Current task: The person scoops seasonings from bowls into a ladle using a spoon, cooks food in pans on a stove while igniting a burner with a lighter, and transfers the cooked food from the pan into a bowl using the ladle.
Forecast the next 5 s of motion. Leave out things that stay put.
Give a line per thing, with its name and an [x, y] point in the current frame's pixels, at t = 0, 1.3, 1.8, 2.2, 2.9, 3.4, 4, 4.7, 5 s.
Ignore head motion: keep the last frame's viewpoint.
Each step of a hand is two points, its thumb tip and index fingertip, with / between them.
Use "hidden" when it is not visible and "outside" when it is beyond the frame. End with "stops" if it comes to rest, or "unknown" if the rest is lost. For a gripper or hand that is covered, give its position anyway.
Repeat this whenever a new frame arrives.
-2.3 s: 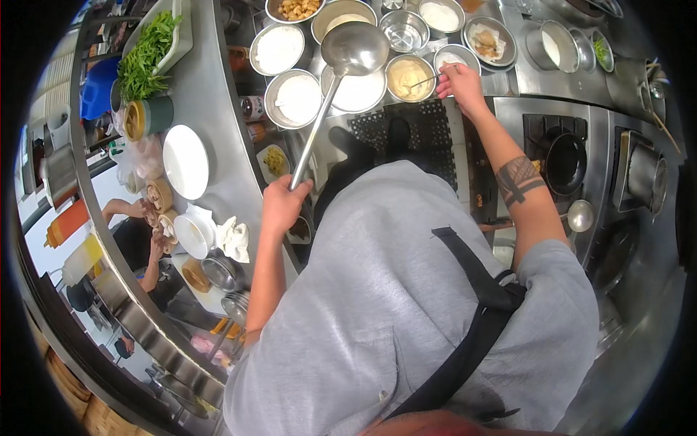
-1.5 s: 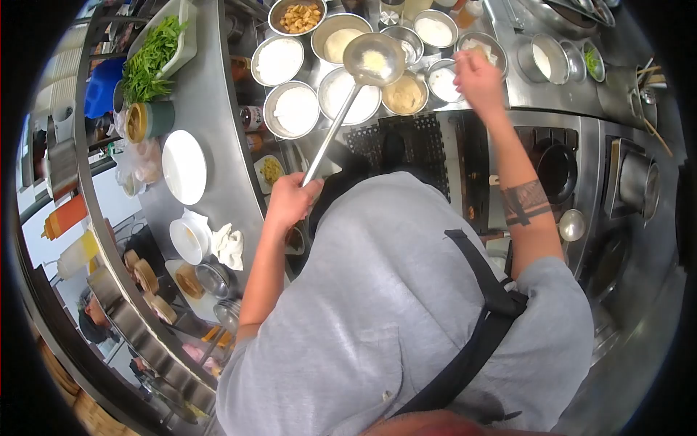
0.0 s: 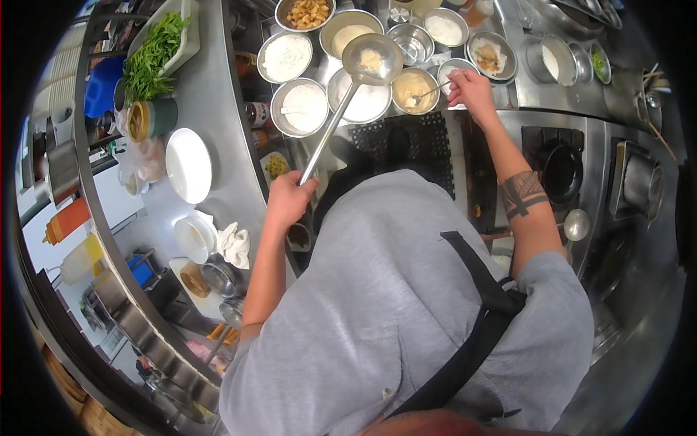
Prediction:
steel ladle with reddish wooden grip: [347, 98] [383, 95] [382, 93] [384, 94] [391, 94] [389, 94] [381, 86] [370, 83] [362, 89]
small metal seasoning spoon: [429, 93] [472, 83] [478, 86] [479, 86] [489, 63] [501, 59] [471, 83] [442, 81] [430, 89]
left hand: [315, 181]/[310, 192] [339, 174]/[331, 186] [338, 173]/[332, 183] [338, 172]/[331, 183] [345, 169]/[334, 183] [345, 166]/[335, 179] [339, 165]/[332, 174] [334, 166]/[327, 176] [326, 171]/[320, 183]
right hand: [453, 73]/[448, 78] [492, 72]/[487, 75] [510, 80]/[503, 82] [511, 81]/[503, 84] [495, 66]/[491, 69] [525, 55]/[515, 55] [493, 69]/[488, 73] [455, 68]/[453, 69] [443, 71]/[440, 76]

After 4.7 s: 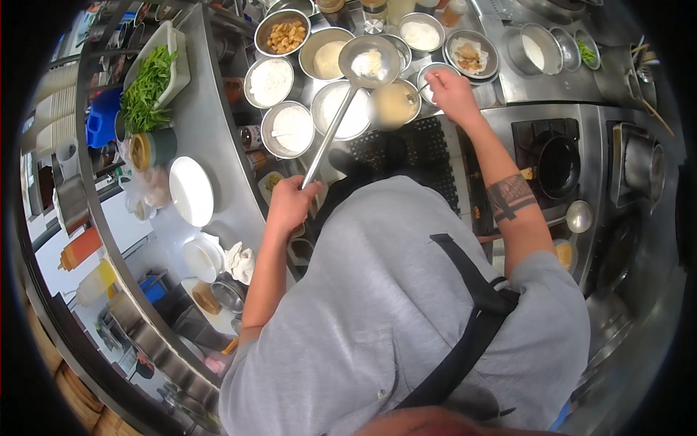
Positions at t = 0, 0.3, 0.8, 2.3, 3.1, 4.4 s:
steel ladle with reddish wooden grip: [345, 102] [339, 108] [340, 108] [491, 397] [500, 393] [500, 401]
small metal seasoning spoon: [419, 89] [410, 98] [430, 51] hidden hidden hidden
left hand: [319, 185]/[314, 196] [312, 191]/[308, 202] [312, 192]/[308, 204] [450, 376]/[451, 369] [477, 382]/[472, 378] [477, 380]/[474, 378]
right hand: [431, 74]/[430, 76] [421, 79]/[420, 83] [442, 42]/[438, 46] [467, 399]/[474, 399] [471, 405]/[479, 403] [478, 411]/[481, 405]

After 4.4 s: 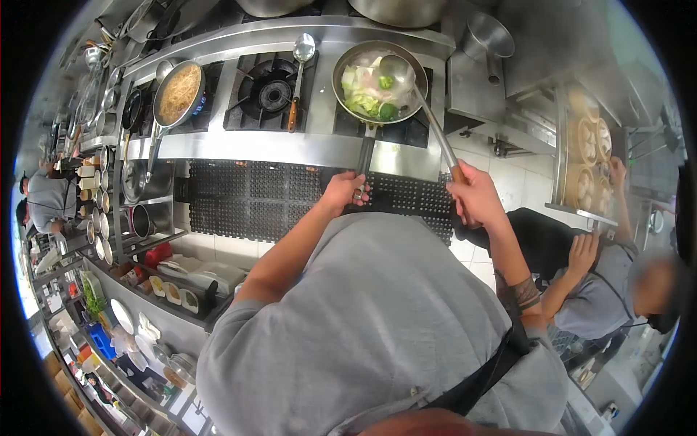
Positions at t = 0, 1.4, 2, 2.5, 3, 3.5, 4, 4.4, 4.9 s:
steel ladle with reddish wooden grip: [427, 113] [402, 123] [419, 120] [434, 111] [414, 124] [422, 130] [425, 128] [430, 104] [407, 89]
left hand: [364, 176]/[366, 182] [355, 174]/[356, 181] [350, 173]/[353, 180] [350, 173]/[352, 179] [351, 173]/[353, 180] [351, 173]/[354, 180] [358, 179]/[358, 186] [356, 177]/[359, 183] [340, 181]/[349, 190]
right hand: [452, 184]/[446, 175] [442, 170]/[424, 162] [454, 158]/[433, 150] [460, 194]/[466, 160] [442, 201]/[445, 171] [444, 193]/[440, 177] [451, 199]/[447, 182] [433, 202]/[439, 193] [399, 179]/[410, 171]

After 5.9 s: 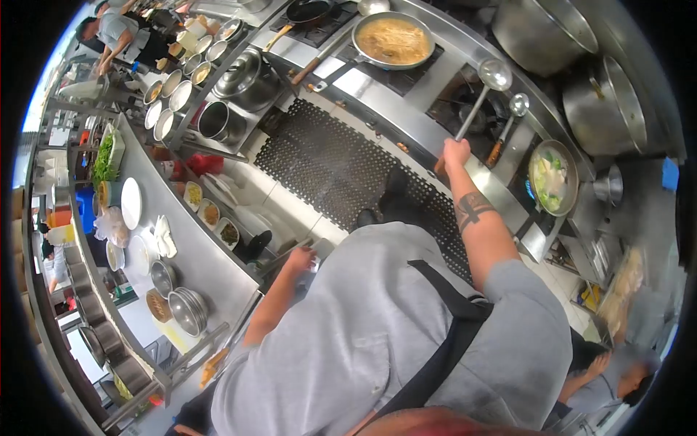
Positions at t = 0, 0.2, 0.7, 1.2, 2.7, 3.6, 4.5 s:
steel ladle with dark brown grip: [342, 39] [342, 39] [342, 39] [335, 24] [387, 48] [386, 56] [384, 55]
left hand: [316, 250]/[317, 253] [309, 215]/[308, 221] [302, 97]/[283, 87] [299, 68]/[297, 71] [331, 85]/[331, 84] [331, 86]/[336, 86] [330, 86]/[336, 86]
right hand: [449, 140]/[449, 142] [448, 142]/[457, 141] [423, 97]/[430, 84] [333, 73]/[340, 71] [365, 81]/[386, 77] [377, 99]/[387, 79] [376, 97]/[389, 79]

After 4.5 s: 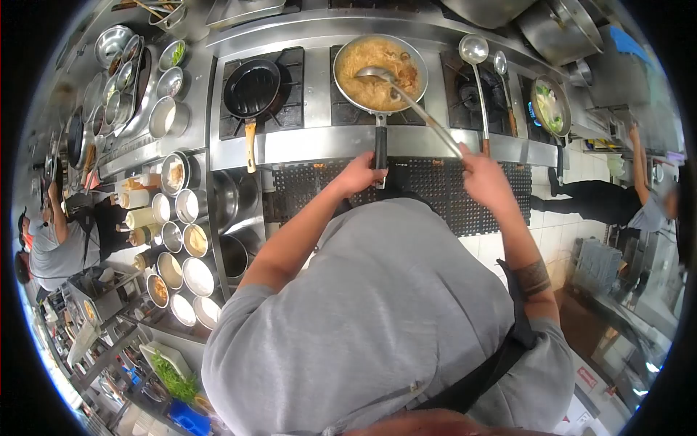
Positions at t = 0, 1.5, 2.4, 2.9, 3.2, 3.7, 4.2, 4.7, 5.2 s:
steel ladle with dark brown grip: [417, 109] [412, 107] [435, 100] [429, 108] [438, 109] [391, 80] [313, 94] [312, 101] [312, 101]
left hand: [385, 172]/[385, 165] [386, 173]/[385, 164] [386, 173]/[384, 165] [343, 188]/[339, 187] [285, 243]/[279, 248] [348, 202]/[345, 176] [324, 152]/[316, 143] [323, 186]/[308, 184] [403, 270]/[399, 269]
right hand: [469, 173]/[461, 144] [464, 176]/[457, 148] [484, 175]/[476, 147] [477, 180]/[470, 151] [442, 191]/[449, 189] [383, 146]/[384, 151] [407, 178]/[405, 172] [455, 150]/[461, 153] [451, 190]/[452, 182]

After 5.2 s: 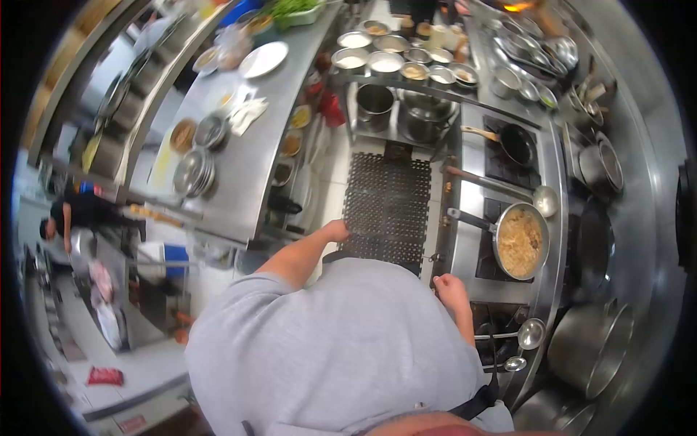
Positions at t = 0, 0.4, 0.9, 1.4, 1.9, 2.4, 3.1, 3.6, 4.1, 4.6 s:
left hand: [347, 235]/[345, 234] [306, 300]/[306, 301] [264, 341]/[263, 342] [308, 380]/[310, 376] outside outside outside outside [249, 402]/[248, 398] [268, 377]/[268, 374]
right hand: [436, 278]/[438, 285] [372, 323]/[380, 323] [341, 363]/[350, 359] [335, 409]/[341, 404] [329, 417]/[337, 412] [300, 427]/[308, 421] outside outside [325, 421]/[331, 416] [335, 380]/[341, 373]

